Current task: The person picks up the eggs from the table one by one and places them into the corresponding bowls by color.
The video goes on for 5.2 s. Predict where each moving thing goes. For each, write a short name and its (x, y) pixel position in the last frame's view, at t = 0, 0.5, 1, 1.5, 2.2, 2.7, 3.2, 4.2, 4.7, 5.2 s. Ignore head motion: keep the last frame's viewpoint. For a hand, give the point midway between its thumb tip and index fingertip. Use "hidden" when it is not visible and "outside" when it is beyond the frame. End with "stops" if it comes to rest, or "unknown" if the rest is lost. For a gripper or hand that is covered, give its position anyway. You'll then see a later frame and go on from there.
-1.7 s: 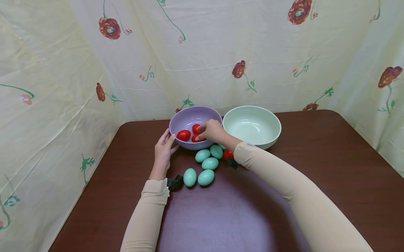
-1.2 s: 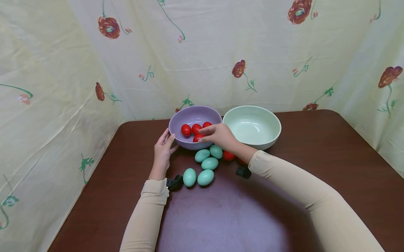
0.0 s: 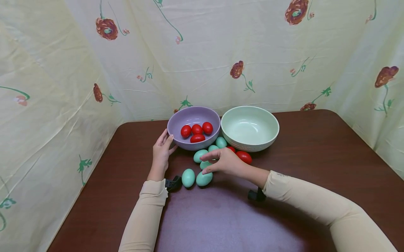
mint green egg: (204, 178) (204, 178) (204, 178) (203, 180) (205, 178) (207, 167) (212, 154) (227, 131) (233, 125) (236, 124)
right hand: (199, 166) (200, 172) (200, 176) (200, 180) (202, 178) (205, 165) (210, 153) (226, 128) (233, 123) (235, 121)

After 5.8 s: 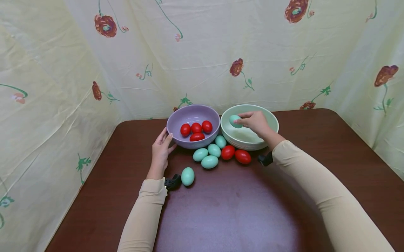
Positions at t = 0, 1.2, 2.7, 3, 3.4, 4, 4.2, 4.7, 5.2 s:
mint green egg: (236, 121) (238, 125) (237, 129) (237, 129) (239, 133) stops
right hand: (235, 119) (236, 124) (236, 127) (236, 127) (237, 121) (230, 122) (225, 126) (210, 146) (196, 163)

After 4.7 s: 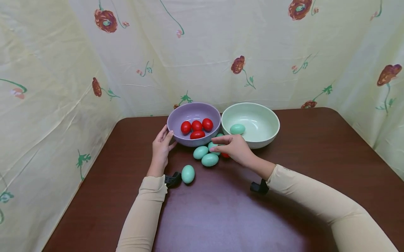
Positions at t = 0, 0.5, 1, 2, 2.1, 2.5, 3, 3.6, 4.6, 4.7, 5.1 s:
mint green egg: (187, 174) (187, 174) (187, 174) (189, 176) (189, 176) (190, 174) (196, 164) (212, 147) (234, 121) (235, 120) (237, 118)
right hand: (210, 144) (196, 161) (188, 168) (185, 176) (185, 177) (185, 174) (192, 164) (209, 145) (233, 117) (233, 117) (236, 115)

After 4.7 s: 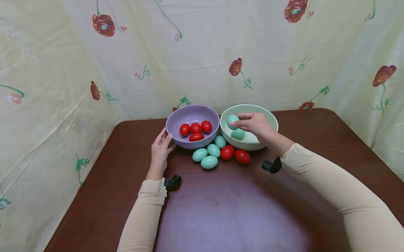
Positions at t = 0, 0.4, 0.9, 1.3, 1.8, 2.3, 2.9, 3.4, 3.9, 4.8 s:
right hand: (232, 119) (235, 116) (237, 115) (237, 117) (237, 119) (237, 122) (236, 125) (235, 125) (234, 117) (210, 152)

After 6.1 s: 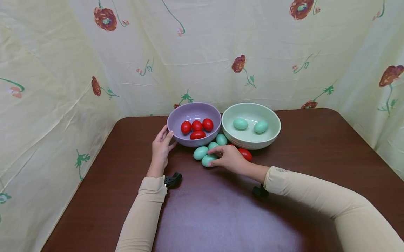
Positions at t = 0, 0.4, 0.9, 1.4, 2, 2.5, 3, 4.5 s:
mint green egg: (210, 161) (209, 162) (208, 163) (208, 163) (212, 153) (216, 135) (226, 122) (236, 125)
right hand: (205, 160) (206, 161) (206, 163) (206, 163) (210, 152) (214, 133) (224, 120) (234, 122)

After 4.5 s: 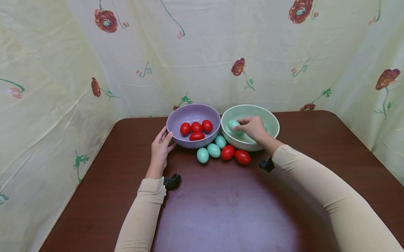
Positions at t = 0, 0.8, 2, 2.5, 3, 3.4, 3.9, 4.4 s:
mint green egg: (235, 127) (234, 131) (234, 134) stops
right hand: (234, 124) (233, 130) (233, 133) (232, 125) (213, 133) (205, 150) (199, 155) (196, 156)

